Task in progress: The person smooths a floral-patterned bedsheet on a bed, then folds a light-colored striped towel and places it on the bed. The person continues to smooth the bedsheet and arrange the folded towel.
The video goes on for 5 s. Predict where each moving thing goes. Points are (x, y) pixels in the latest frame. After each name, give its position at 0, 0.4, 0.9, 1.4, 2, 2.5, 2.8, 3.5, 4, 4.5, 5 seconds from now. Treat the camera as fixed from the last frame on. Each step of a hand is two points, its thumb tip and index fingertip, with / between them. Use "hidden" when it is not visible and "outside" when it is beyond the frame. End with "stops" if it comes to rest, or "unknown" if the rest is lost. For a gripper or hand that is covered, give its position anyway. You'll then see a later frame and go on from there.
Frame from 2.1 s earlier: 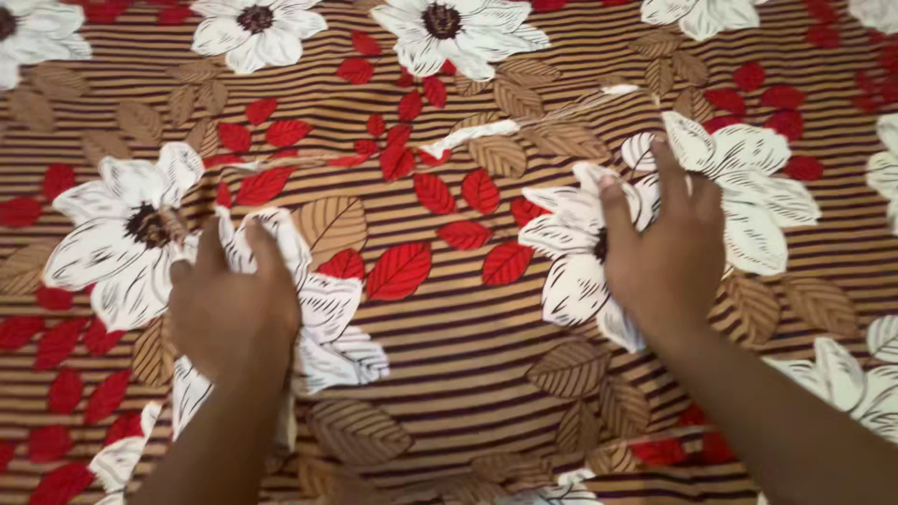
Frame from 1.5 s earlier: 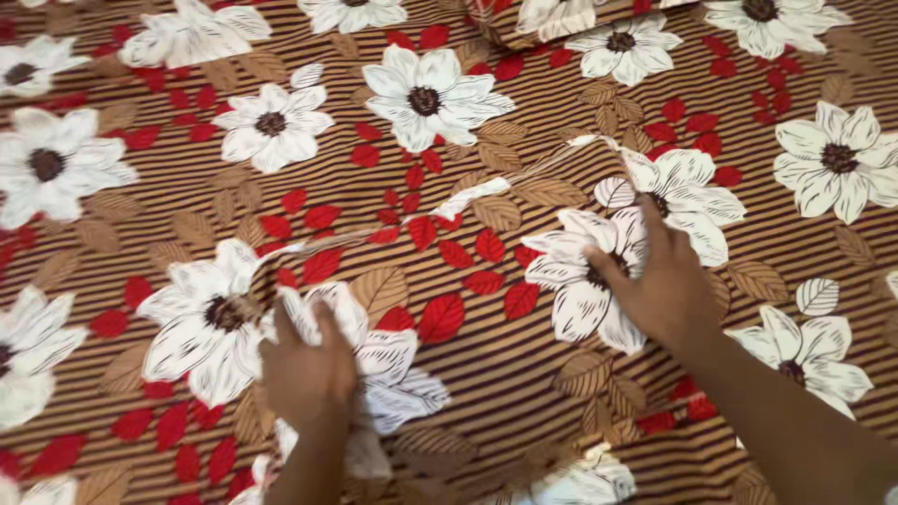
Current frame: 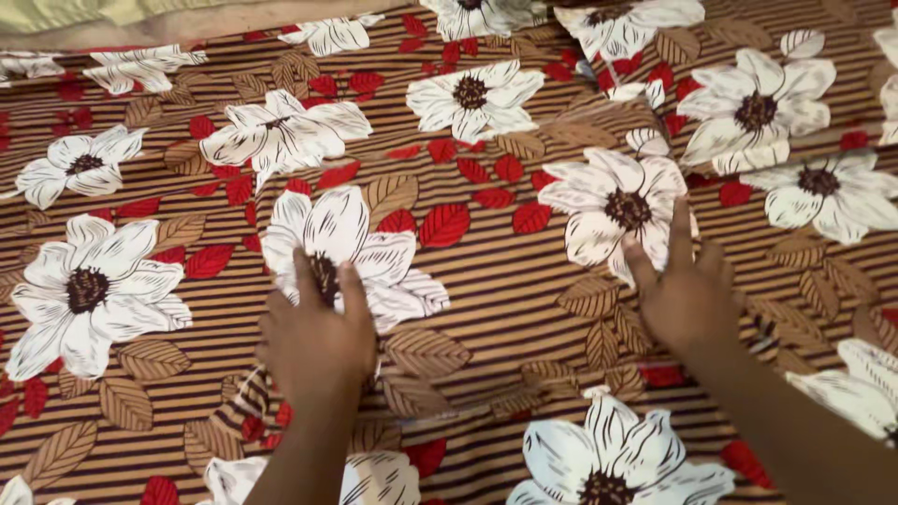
floral striped pillow: (484, 267) (493, 294) (458, 279) (407, 114) (366, 112) (352, 131) (328, 143) (242, 147) stops
floral striped pillow: (779, 77) (779, 77) (779, 77) (779, 77) (779, 77) (779, 77) (779, 77) (779, 77) (779, 77) (779, 77) (681, 77)
left hand: (350, 269)/(291, 253) (335, 297)/(285, 277) (308, 266)/(250, 251) (158, 83)/(116, 37) (258, 99)/(206, 74) (383, 116)/(340, 72) (431, 126)/(406, 75) (377, 130)/(357, 83) (510, 10)/outside (546, 11)/(508, 5) (538, 25)/(520, 9)
right hand: (624, 249)/(682, 202) (635, 271)/(673, 230) (580, 216)/(623, 159) (537, 38)/outside (416, 74)/(472, 40) (424, 90)/(476, 52) (422, 98)/(472, 54) outside (601, 11)/outside (584, 13)/outside (708, 16)/outside

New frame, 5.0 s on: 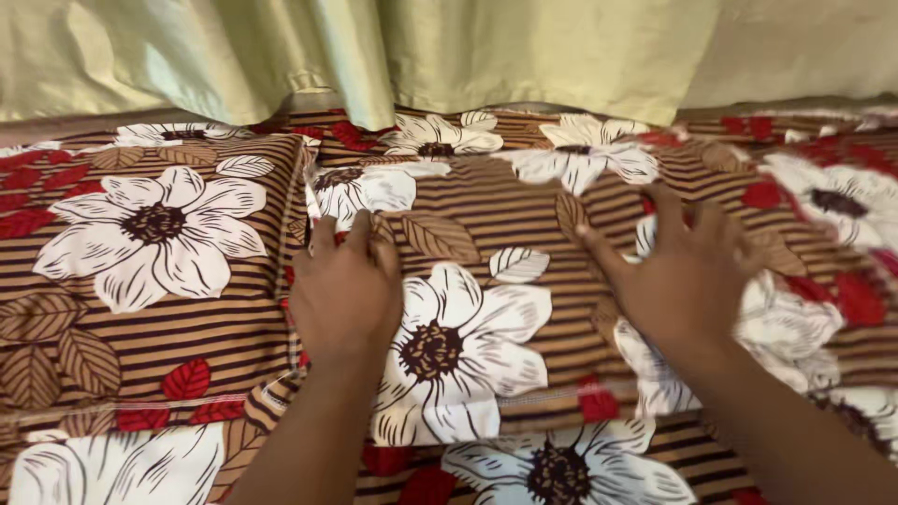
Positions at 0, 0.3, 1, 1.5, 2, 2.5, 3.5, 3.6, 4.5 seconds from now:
floral striped pillow: (568, 288) (569, 249) (577, 239) (545, 242) (543, 251) (543, 233) stops
left hand: (374, 242)/(360, 214) (377, 190)/(369, 184) (475, 232)/(421, 176) (460, 256)/(414, 202) (451, 258)/(422, 212) (491, 331)/(442, 258) (471, 342)/(432, 274) (471, 370)/(430, 301) outside
right hand: (588, 238)/(660, 192) (609, 172)/(631, 170) (600, 166)/(619, 159) (575, 220)/(594, 184) (579, 225)/(594, 192) (574, 216)/(592, 186) (535, 415)/(566, 360) (533, 409)/(562, 359) outside

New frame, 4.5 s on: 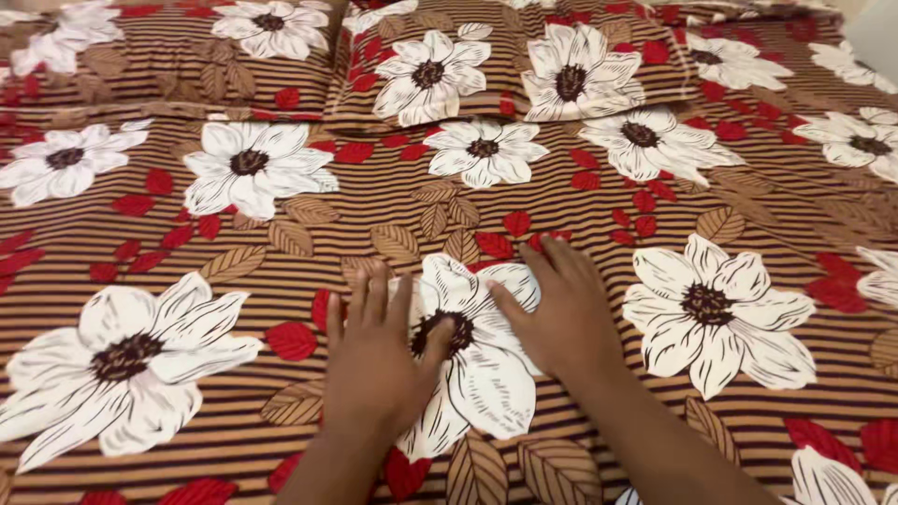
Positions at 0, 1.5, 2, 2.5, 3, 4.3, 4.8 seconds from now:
left hand: (451, 320)/(400, 267) outside outside outside (395, 454)/(361, 397) unknown
right hand: (499, 287)/(532, 245) (484, 498)/(515, 441) outside outside/(520, 475) (487, 425)/(515, 365) outside unknown

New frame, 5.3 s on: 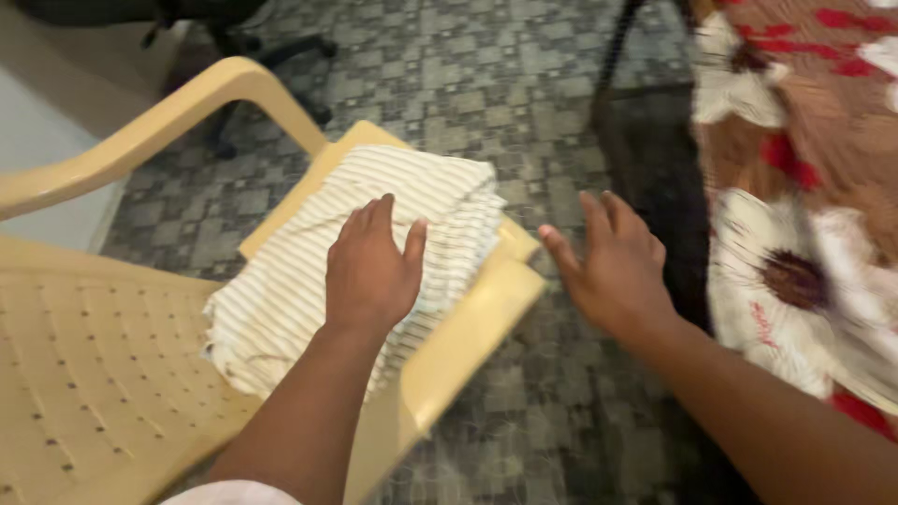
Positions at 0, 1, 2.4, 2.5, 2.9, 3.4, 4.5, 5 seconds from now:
cream striped towel: (358, 267) (375, 252) (676, 86) (797, 120) (873, 218) (852, 220) outside hidden
left hand: (422, 225)/(388, 198) (349, 235)/(296, 205) (630, 44)/outside (758, 38)/outside outside/(877, 151) (893, 232)/(868, 161) unknown
right hand: (546, 237)/(589, 193) (430, 177)/(440, 140) (855, 34)/(840, 26) outside outside outside unknown

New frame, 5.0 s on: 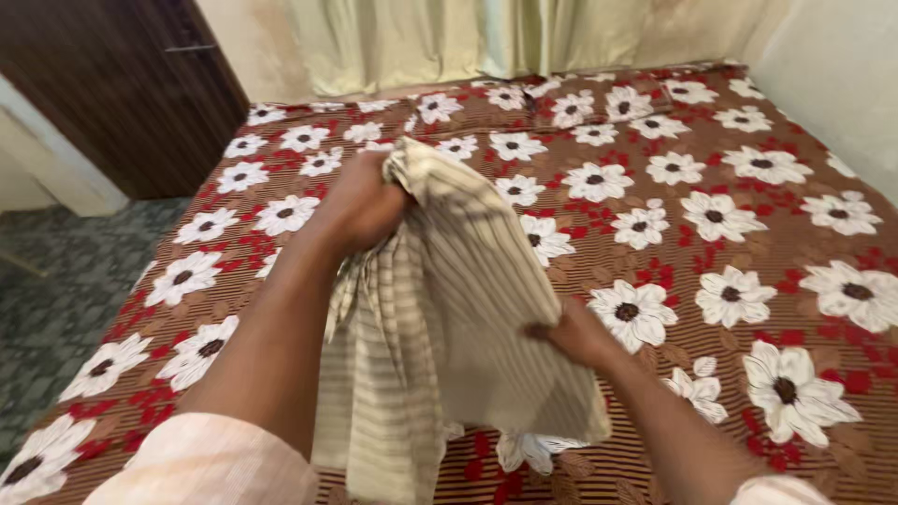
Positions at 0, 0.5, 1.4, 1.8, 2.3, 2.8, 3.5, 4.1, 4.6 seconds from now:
cream striped towel: (442, 316) (518, 241) (599, 240) (632, 196) (596, 270) (754, 302) (709, 396) (674, 393) (673, 396)
left hand: (419, 184)/(422, 178) (404, 186)/(407, 184) (588, 274)/(574, 237) (585, 243)/(581, 180) (586, 198)/(610, 185) (666, 248)/(699, 236) (615, 387)/(592, 358) (604, 427)/(573, 429) (645, 395)/(643, 356)
right hand: (519, 342)/(517, 316) (604, 250)/(610, 236) (646, 185)/(636, 208) (699, 151)/(665, 158) (712, 250)/(694, 253) (846, 311)/(860, 328) (716, 478)/(753, 484) (757, 454)/(806, 463) (729, 423)/(735, 417)

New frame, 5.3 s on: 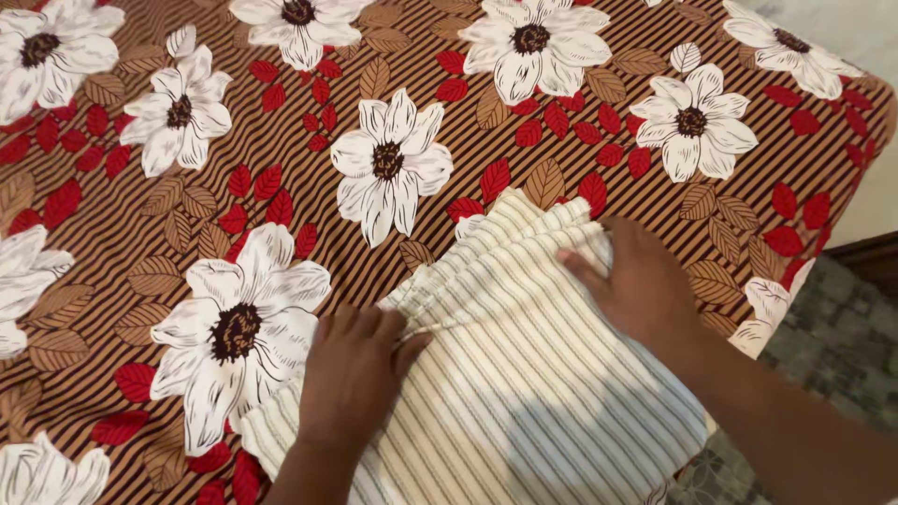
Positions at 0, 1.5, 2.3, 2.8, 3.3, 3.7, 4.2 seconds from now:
cream striped towel: (491, 379) (595, 333) (595, 333) (595, 333) (595, 333) hidden hidden
left hand: (429, 333)/(392, 322) (503, 371)/(463, 299) (518, 366)/(456, 319) (475, 419)/(404, 376) outside outside outside
right hand: (564, 254)/(599, 223) (530, 291)/(557, 222) (538, 326)/(559, 255) (521, 345)/(534, 260) outside outside outside

